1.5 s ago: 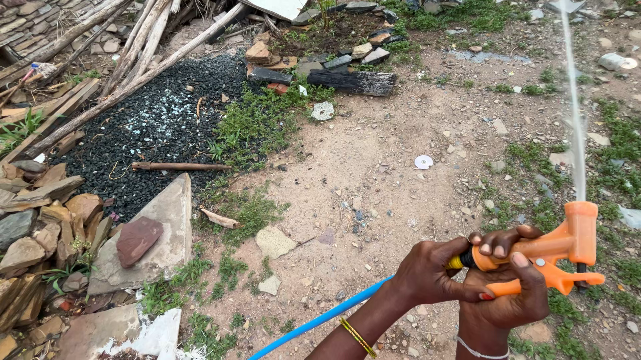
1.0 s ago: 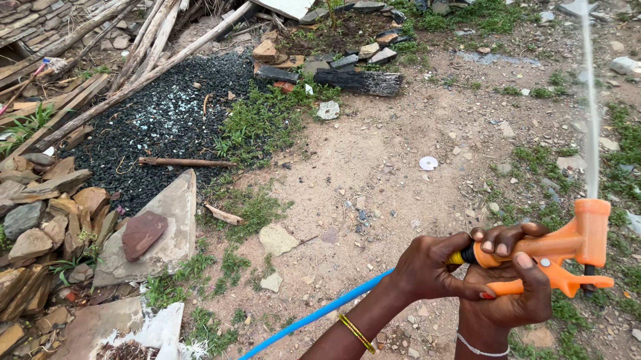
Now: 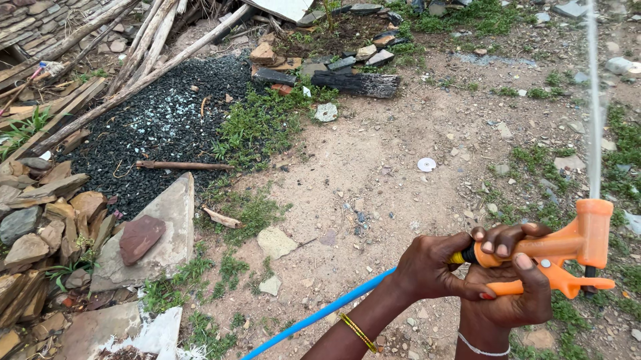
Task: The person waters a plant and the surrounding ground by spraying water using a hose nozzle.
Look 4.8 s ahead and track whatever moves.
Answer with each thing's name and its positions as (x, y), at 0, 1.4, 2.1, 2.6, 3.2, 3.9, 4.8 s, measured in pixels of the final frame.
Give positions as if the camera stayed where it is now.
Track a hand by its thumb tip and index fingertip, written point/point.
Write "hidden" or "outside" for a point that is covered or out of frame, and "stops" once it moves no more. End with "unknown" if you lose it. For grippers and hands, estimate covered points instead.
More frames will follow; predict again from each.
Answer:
orange hose spray nozzle: (557, 247) (542, 250) (561, 254) (568, 248) (565, 198) (535, 169) (531, 182)
blue garden hose: (320, 314) (328, 332) (335, 330) (327, 319) (305, 302) (275, 286) (266, 277)
left hand: (492, 301)/(472, 248) (490, 305)/(474, 254) (507, 308)/(475, 275) (507, 308)/(476, 263) (500, 258)/(477, 209) (472, 223)/(448, 185) (469, 237)/(445, 194)
right hand: (520, 265)/(525, 237) (515, 261)/(515, 235) (534, 269)/(532, 241) (528, 261)/(536, 232) (520, 208)/(572, 184) (493, 168)/(514, 151) (503, 189)/(515, 173)

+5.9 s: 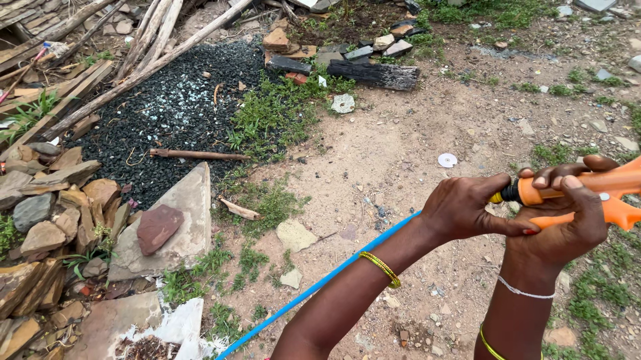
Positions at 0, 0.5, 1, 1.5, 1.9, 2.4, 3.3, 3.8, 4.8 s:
orange hose spray nozzle: (611, 181) (610, 185) (598, 185) (601, 185) (610, 194) (608, 204) (585, 185) (572, 184) (579, 191)
blue garden hose: (320, 283) (321, 292) (305, 314) (317, 299) (316, 291) (306, 301) (299, 313) (295, 324) (308, 309)
left hand: (532, 237)/(512, 188) (535, 246)/(514, 197) (527, 244)/(512, 198) (529, 246)/(519, 187) (542, 252)/(516, 199) (535, 253)/(514, 210) (522, 245)/(507, 190) (517, 245)/(499, 204) (517, 252)/(480, 225)
right hand: (568, 186)/(586, 171) (567, 192)/(585, 174) (556, 193)/(572, 172) (555, 192)/(574, 172) (575, 201)/(595, 183) (567, 205)/(599, 190) (542, 193)/(564, 173) (535, 191)/(551, 170) (542, 202)/(561, 181)

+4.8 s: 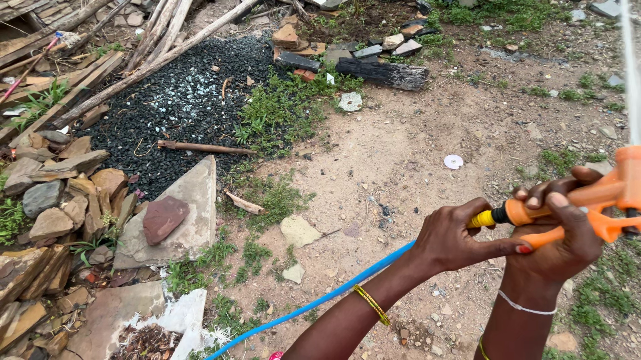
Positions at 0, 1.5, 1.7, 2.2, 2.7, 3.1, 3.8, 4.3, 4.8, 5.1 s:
orange hose spray nozzle: (593, 194) (588, 217) (588, 216) (572, 211) (591, 219) (593, 215) (557, 213) (549, 221) stops
blue garden hose: (312, 304) (316, 308) (311, 304) (322, 313) (309, 304) (312, 306) (314, 317) (304, 315) stops
left hand: (527, 254)/(489, 226) (522, 271)/(482, 243) (521, 273)/(483, 244) (513, 267)/(478, 246) (519, 272)/(484, 242) (524, 272)/(488, 238) (500, 263)/(472, 246) (495, 271)/(472, 245) (495, 273)/(470, 251) (494, 273)/(469, 251)
right hand: (555, 204)/(574, 184) (550, 229)/(553, 207) (553, 230)/(554, 208) (537, 222)/(540, 202) (552, 231)/(558, 209) (554, 228)/(561, 207) (523, 219)/(529, 199) (516, 224)/(523, 202) stops

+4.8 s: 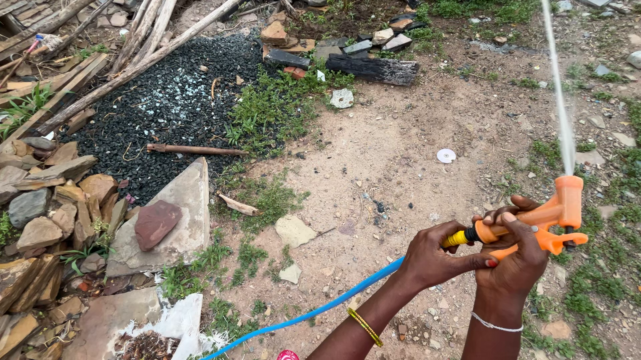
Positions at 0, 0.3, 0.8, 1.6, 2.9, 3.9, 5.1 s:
orange hose spray nozzle: (543, 216) (542, 216) (538, 216) (535, 213) (535, 212) (538, 215) (556, 217)
right hand: (510, 220)/(518, 200) (509, 220)/(517, 200) (507, 220)/(514, 200) (504, 218)/(510, 198) (504, 217)/(510, 199) (504, 220)/(513, 200) (520, 222)/(531, 200)

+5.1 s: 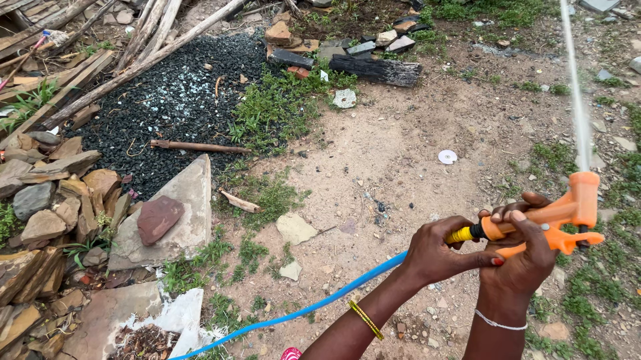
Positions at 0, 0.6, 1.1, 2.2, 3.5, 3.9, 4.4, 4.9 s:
orange hose spray nozzle: (554, 214) (570, 223) (592, 228) (589, 229) (584, 232) (579, 232) (579, 232) (535, 222)
blue garden hose: (296, 314) (311, 320) (312, 322) (311, 334) (341, 337) (333, 343) (323, 346) outside
left hand: (497, 265)/(473, 240) (509, 276)/(484, 242) (525, 281)/(494, 244) (527, 283)/(500, 251) (531, 287)/(500, 263) (531, 287)/(498, 264) (529, 286)/(502, 260) (512, 281)/(495, 250)
right hand: (519, 218)/(530, 196) (527, 227)/(539, 207) (547, 232)/(560, 212) (545, 235)/(559, 216) (546, 238)/(558, 219) (542, 239)/(552, 219) (543, 237)/(555, 218) (510, 233)/(512, 212)

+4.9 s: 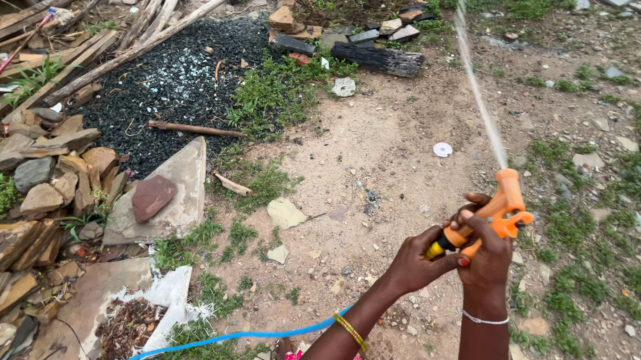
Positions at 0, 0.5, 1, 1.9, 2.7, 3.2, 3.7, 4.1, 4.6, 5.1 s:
orange hose spray nozzle: (493, 208) (456, 196) (465, 197) (465, 196) (462, 198) (467, 197) (479, 200) (471, 199) (456, 194) (461, 197)
blue garden hose: (270, 335) (260, 334) (260, 329) (253, 325) (247, 332) (248, 326) (247, 315) (243, 324) stops
left hand: (466, 264)/(457, 235) (442, 252)/(424, 237) (442, 253)/(427, 233) (444, 256)/(423, 225) (443, 253)/(423, 238) (445, 253)/(425, 236) (446, 258)/(426, 233) (445, 258)/(424, 240) stops
right hand: (467, 217)/(472, 198) (435, 209)/(433, 190) (440, 208)/(443, 190) (444, 217)/(433, 190) (441, 212)/(433, 196) (446, 211)/(439, 193) (454, 216)/(450, 193) (448, 212)/(444, 193) (434, 211)/(429, 193) (439, 211)/(435, 194)

